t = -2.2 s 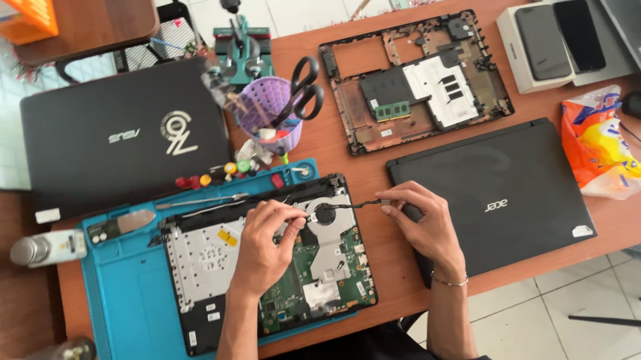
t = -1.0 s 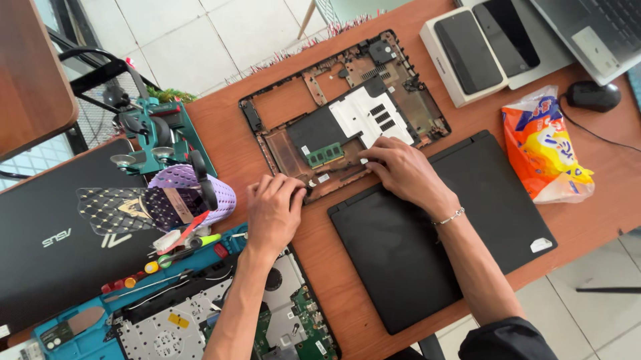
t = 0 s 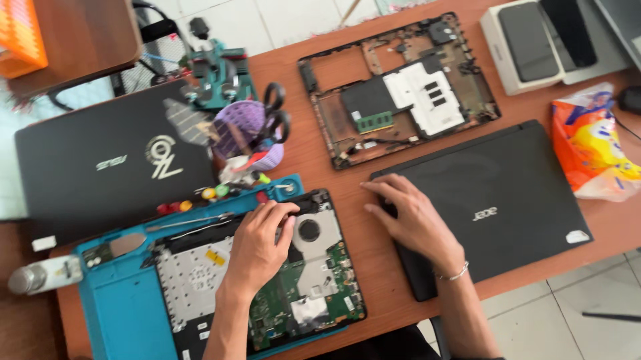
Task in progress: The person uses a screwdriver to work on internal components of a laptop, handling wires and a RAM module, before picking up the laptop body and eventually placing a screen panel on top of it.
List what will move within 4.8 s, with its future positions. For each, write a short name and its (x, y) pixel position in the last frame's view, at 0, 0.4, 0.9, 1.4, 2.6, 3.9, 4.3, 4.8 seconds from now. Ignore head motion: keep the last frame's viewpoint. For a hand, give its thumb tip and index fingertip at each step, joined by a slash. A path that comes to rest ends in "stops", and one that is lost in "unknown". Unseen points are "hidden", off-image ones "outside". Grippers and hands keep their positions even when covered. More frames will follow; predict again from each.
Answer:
thin black and white laptop wires: (215, 225) (260, 234) (252, 239) (256, 232) (260, 228) (267, 230) (275, 232) (276, 226)
left hand: (292, 221)/(292, 215) (252, 248)/(250, 241) (264, 251)/(254, 243) (270, 244)/(266, 243) (277, 239)/(274, 238) (276, 238)/(271, 239) (281, 242)/(276, 243) (272, 227)/(270, 229)
right hand: (366, 207)/(363, 182) (317, 217)/(315, 190) (318, 210)/(317, 192) (320, 211)/(319, 192) (319, 212)/(318, 192) (312, 221)/(309, 211) (319, 217)/(313, 206) (320, 216)/(314, 206)

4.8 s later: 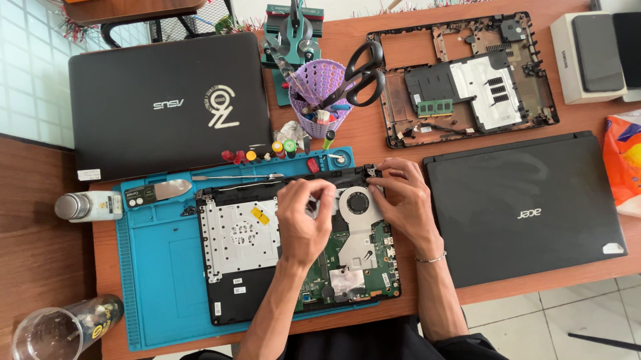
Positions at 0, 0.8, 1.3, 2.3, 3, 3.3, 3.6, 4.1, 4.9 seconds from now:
thin black and white laptop wires: (340, 188) (347, 196) (348, 195) (338, 189) (336, 190) (335, 191) (336, 192) (336, 192) (327, 190)
left hand: (331, 189)/(328, 191) (341, 209)/(337, 209) (341, 210)/(338, 212) (324, 200)/(323, 200) (325, 201)/(324, 201) (325, 201)/(324, 200) (326, 201)/(325, 201) (331, 205)/(329, 203) (317, 198)/(315, 190)
right hand: (372, 187)/(370, 177) (377, 173)/(374, 161) (373, 168)/(371, 158) (370, 170)/(368, 160) (370, 157)/(373, 160) (370, 160)/(375, 159) (371, 160)/(376, 161) (377, 156)/(380, 153) (370, 182)/(371, 173)

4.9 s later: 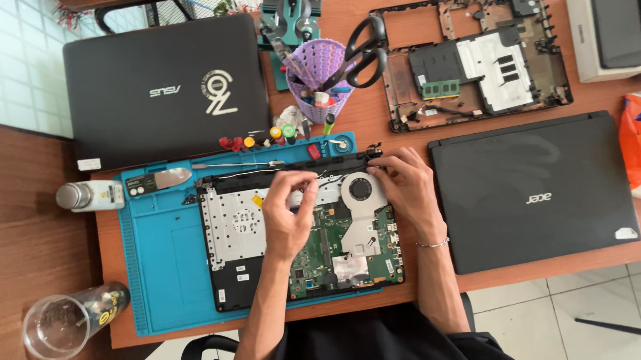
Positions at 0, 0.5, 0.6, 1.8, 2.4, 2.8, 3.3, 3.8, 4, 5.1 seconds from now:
thin black and white laptop wires: (327, 178) (301, 175) (294, 170) stops
left hand: (315, 186)/(313, 178) (272, 189)/(272, 177) (266, 189)/(266, 179) (213, 251)/(205, 239) (215, 191)/(207, 179) (221, 188)/(212, 178) (221, 185)/(215, 174) (221, 185)/(215, 173) (220, 186)/(212, 172) (222, 179)/(217, 176)
right hand: (370, 169)/(371, 160) (361, 169)/(364, 162) (361, 169)/(364, 161) (396, 210)/(397, 191) (282, 222)/(274, 186) (243, 230)/(233, 189) stops

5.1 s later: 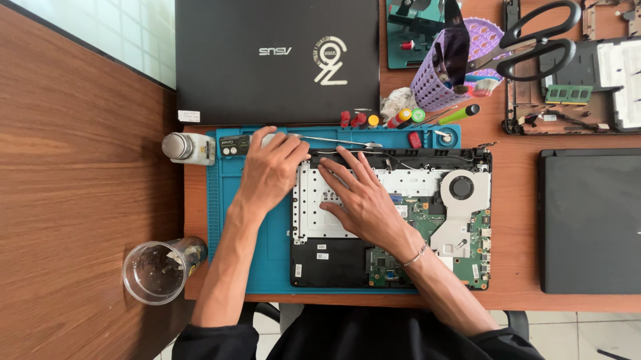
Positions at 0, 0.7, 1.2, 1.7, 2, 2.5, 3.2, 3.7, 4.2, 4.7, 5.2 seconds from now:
left hand: (308, 154)/(304, 149) (307, 147)/(301, 149) (309, 145)/(303, 149) (309, 140)/(304, 146) (309, 140)/(306, 144) (283, 156)/(274, 172) (291, 226)/(283, 206) (293, 226)/(280, 214) (290, 225)/(283, 214) (281, 223)/(279, 213) (279, 224)/(278, 213)
right hand: (321, 206)/(321, 169) (321, 207)/(321, 169) (321, 207)/(320, 169) (321, 207)/(321, 168) (320, 207)/(320, 170) (331, 205)/(330, 182) (475, 216)/(495, 200) (469, 225)/(483, 209) (477, 223)/(483, 209) (486, 224)/(487, 211) (490, 221)/(487, 210)

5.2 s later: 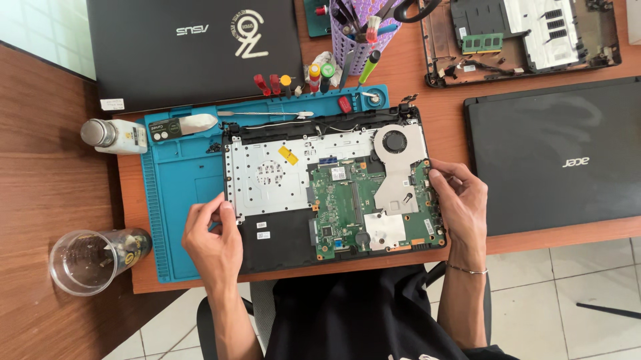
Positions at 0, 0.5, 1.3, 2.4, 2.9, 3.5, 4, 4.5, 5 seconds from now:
laptop body with exposed motherboard: (329, 189) (328, 190) (328, 194) (321, 224) (325, 217) (331, 200) stops
left hand: (226, 203)/(224, 193) (219, 213)/(218, 197) (213, 217)/(216, 199) (209, 254)/(206, 233) (224, 243)/(220, 224) (242, 214)/(232, 211) (243, 206)/(230, 208) (318, 156)/(307, 135) (319, 130)/(319, 123)
right hand: (432, 171)/(430, 163) (438, 167)/(430, 157) (450, 165)/(440, 159) (428, 198)/(423, 187) (427, 205)/(422, 190) (417, 193)/(429, 177) (415, 192)/(427, 178) (367, 149)/(365, 126) (353, 136)/(354, 123)

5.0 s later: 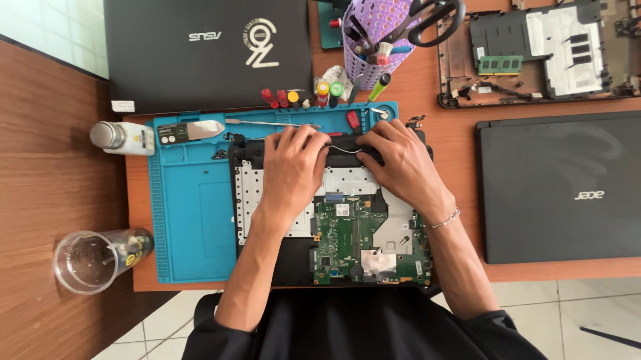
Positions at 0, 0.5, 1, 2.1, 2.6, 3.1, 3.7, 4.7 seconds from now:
laptop body with exposed motherboard: (332, 218) (332, 218) (332, 218) (334, 219) (332, 218) (318, 223) (336, 232) (344, 222)
thin black and white laptop wires: (339, 148) (337, 136) (331, 130) (330, 139) stops
left hand: (326, 149)/(326, 143) (322, 136)/(320, 133) (301, 142)/(304, 131) (247, 220)/(233, 207) (233, 219)/(226, 206) (217, 238)/(207, 206) (232, 229)/(225, 198) (249, 213)/(236, 188)
right hand: (359, 158)/(361, 145) (357, 149)/(358, 143) (369, 139)/(363, 127) (437, 201)/(438, 193) (438, 204)/(430, 197) (435, 198)/(415, 191) (438, 215)/(442, 179) (441, 207)/(450, 170)

